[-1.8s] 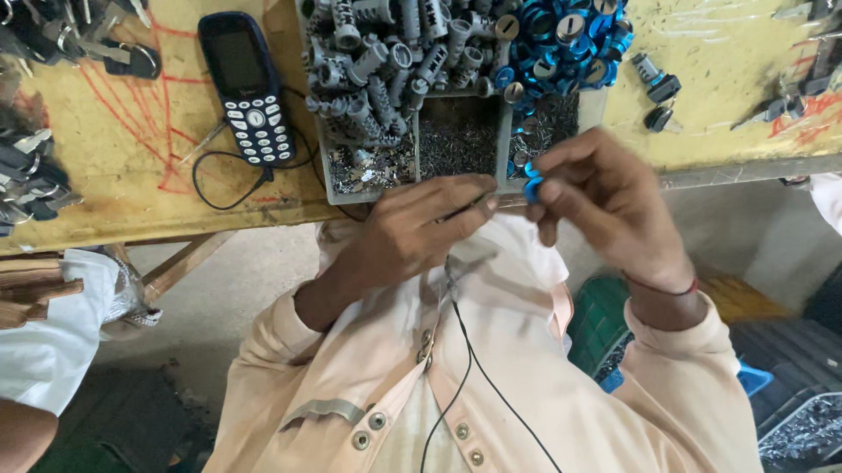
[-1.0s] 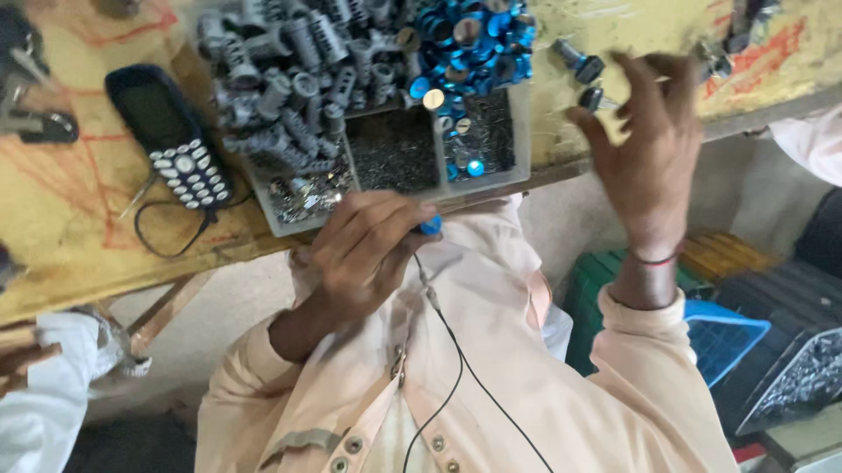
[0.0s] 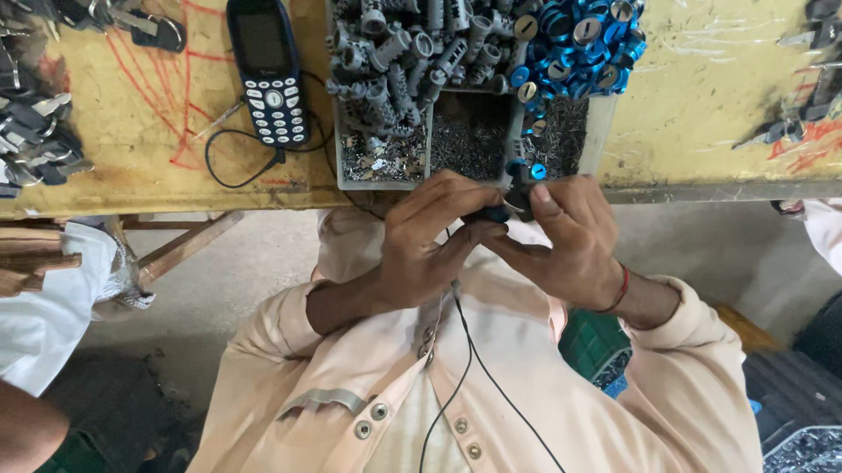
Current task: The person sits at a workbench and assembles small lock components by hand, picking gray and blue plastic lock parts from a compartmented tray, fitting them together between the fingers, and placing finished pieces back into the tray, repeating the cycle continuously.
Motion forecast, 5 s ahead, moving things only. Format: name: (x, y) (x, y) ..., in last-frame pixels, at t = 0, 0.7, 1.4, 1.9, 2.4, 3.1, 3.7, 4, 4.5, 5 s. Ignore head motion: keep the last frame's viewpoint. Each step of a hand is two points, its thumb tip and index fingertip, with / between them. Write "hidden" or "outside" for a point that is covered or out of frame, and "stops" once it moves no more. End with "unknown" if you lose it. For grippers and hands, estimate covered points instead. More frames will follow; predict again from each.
blue lock cap: (492, 214) (486, 206) (492, 213) (488, 207) (477, 203) hidden hidden hidden hidden hidden
ring of black keys with gray lock cylinder: (520, 194) (506, 185) (516, 181) (517, 180) (501, 174) hidden hidden hidden hidden hidden
left hand: (497, 228)/(496, 194) (498, 223)/(501, 182) (492, 224)/(500, 195) (498, 231)/(486, 185) (478, 213)/(488, 184) (397, 176)/(400, 146) (383, 181)/(394, 155) (383, 186)/(393, 164) (406, 189)/(402, 175) (468, 195)/(480, 171)
right hand: (475, 226)/(532, 178) (527, 205)/(527, 186) (474, 227)/(516, 179) (522, 204)/(546, 189) (479, 235)/(510, 186) (642, 128)/(614, 100) (486, 172)/(493, 162) (481, 175)/(493, 169) (498, 170)/(498, 158) (502, 184)/(495, 186)

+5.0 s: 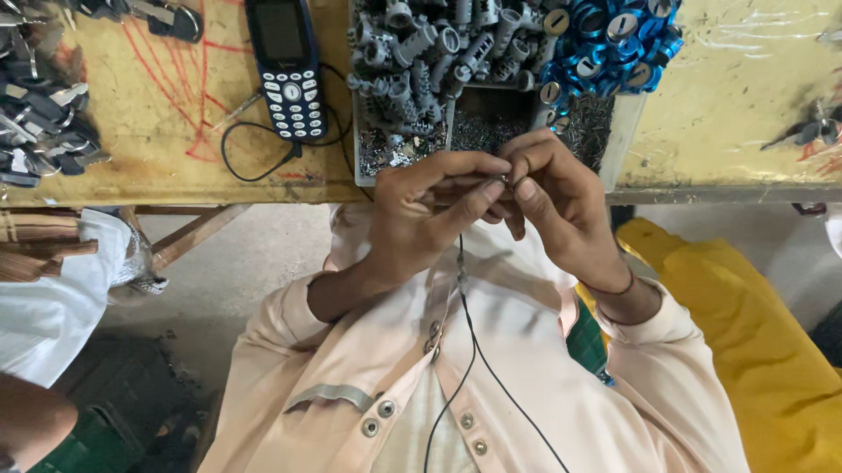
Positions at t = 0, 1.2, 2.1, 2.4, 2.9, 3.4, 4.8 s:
small metal lock plate: (504, 180) (484, 211) (487, 206) (485, 207) (507, 199) (511, 207) (423, 205)
left hand: (486, 191)/(498, 167) (473, 216)/(479, 207) (482, 209)/(483, 200) (478, 206)/(479, 198) (492, 200)/(501, 192) (495, 212)/(503, 198) (421, 201)/(422, 198)
right hand: (521, 181)/(512, 182) (497, 211)/(501, 181) (585, 161)/(594, 153) (581, 166)/(591, 154) (514, 200)/(533, 193) (511, 208)/(533, 203) (511, 197)/(509, 185)

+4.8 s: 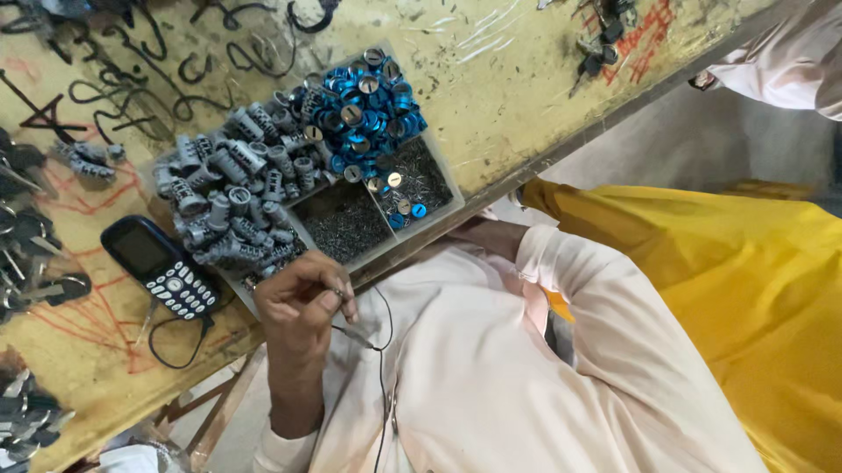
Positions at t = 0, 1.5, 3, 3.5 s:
small metal lock plate: (339, 294) (312, 302) (326, 298) (325, 303)
left hand: (334, 293)/(337, 289) (308, 303)/(313, 296) (319, 296)/(326, 291) (317, 303)/(324, 295)
right hand: (448, 227)/(441, 219) (487, 324)/(455, 331) (494, 429)/(470, 442) (535, 354)/(515, 356)

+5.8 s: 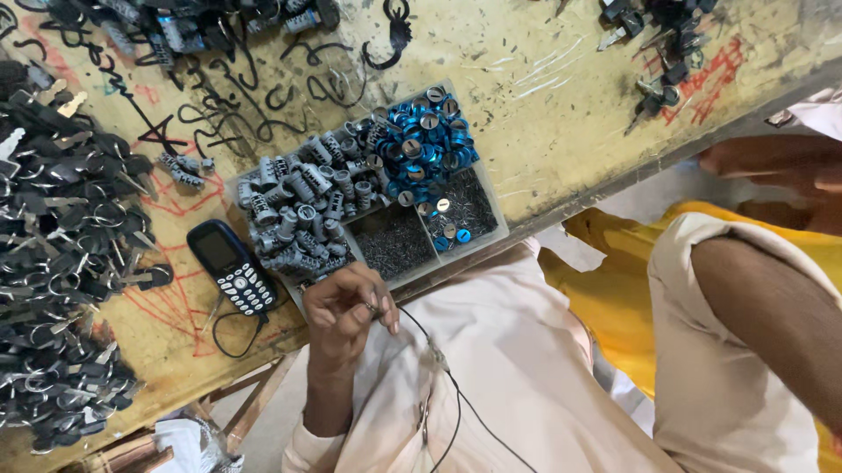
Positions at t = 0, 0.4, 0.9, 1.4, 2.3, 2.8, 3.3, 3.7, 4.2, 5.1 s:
small metal lock plate: (372, 309) (373, 309) (401, 299) (412, 287) (412, 298) (417, 303) (421, 306) (443, 289) (427, 297) (432, 298)
left hand: (364, 308)/(371, 304) (365, 308)/(371, 301) (402, 306)/(400, 301) (405, 290)/(409, 286) (404, 299)/(406, 296) (407, 306)/(409, 301) (412, 310)/(415, 303) (430, 295)/(437, 289) (417, 301)/(420, 295) (425, 306)/(436, 292)

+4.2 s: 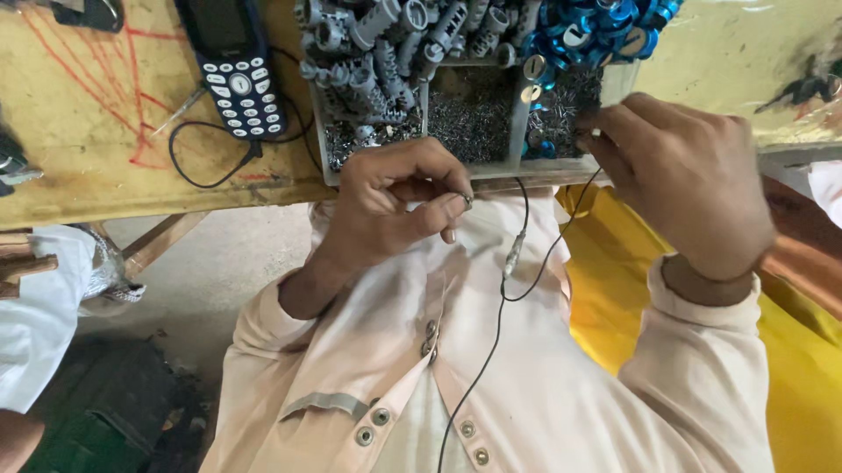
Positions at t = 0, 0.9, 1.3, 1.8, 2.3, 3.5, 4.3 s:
small metal lock plate: (467, 201) (476, 204) (470, 212) (478, 206) (489, 193) hidden hidden
gray lock cylinder: hidden hidden hidden (504, 76) (502, 180) (478, 192) (505, 188)
left hand: (455, 201)/(459, 195) (464, 210)/(477, 198) (464, 213)/(475, 209) (465, 205)/(471, 200) (474, 197)/(474, 195) (477, 205)/(477, 188) (484, 211)/(482, 203)
right hand: (592, 147)/(598, 136) (486, 212)/(492, 181) (487, 219)/(490, 188) (503, 95)/(518, 73) (510, 178)/(504, 150) (579, 143)/(585, 126) (540, 196)/(528, 174)

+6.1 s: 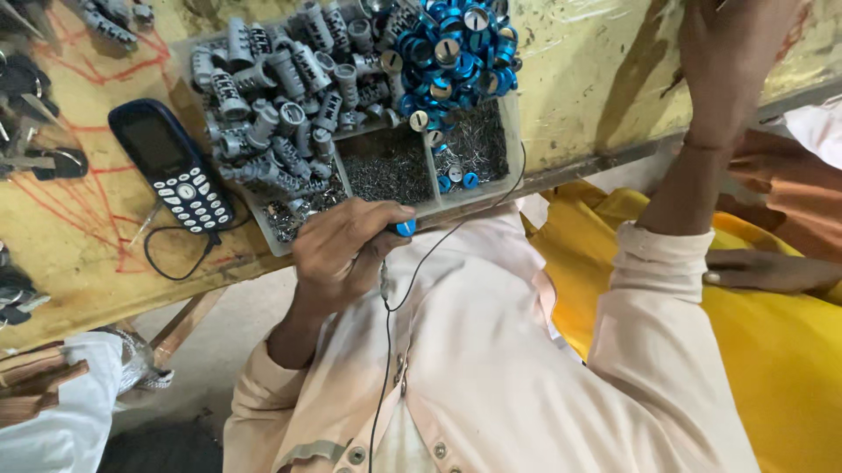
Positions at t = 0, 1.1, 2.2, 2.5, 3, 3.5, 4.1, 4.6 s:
gray lock cylinder: (396, 227) hidden (571, 54) stops
blue lock cap: (405, 227) (443, 248) (572, 68) stops
pair of black keys on a ring: hidden (461, 245) (577, 95) stops
left hand: (405, 230)/(402, 210) (450, 261)/(449, 219) (332, 233)/(332, 218) (343, 232)/(323, 223) (415, 215)/(418, 196) (413, 226)/(411, 206) (416, 219)/(414, 206) (427, 223)/(426, 209)

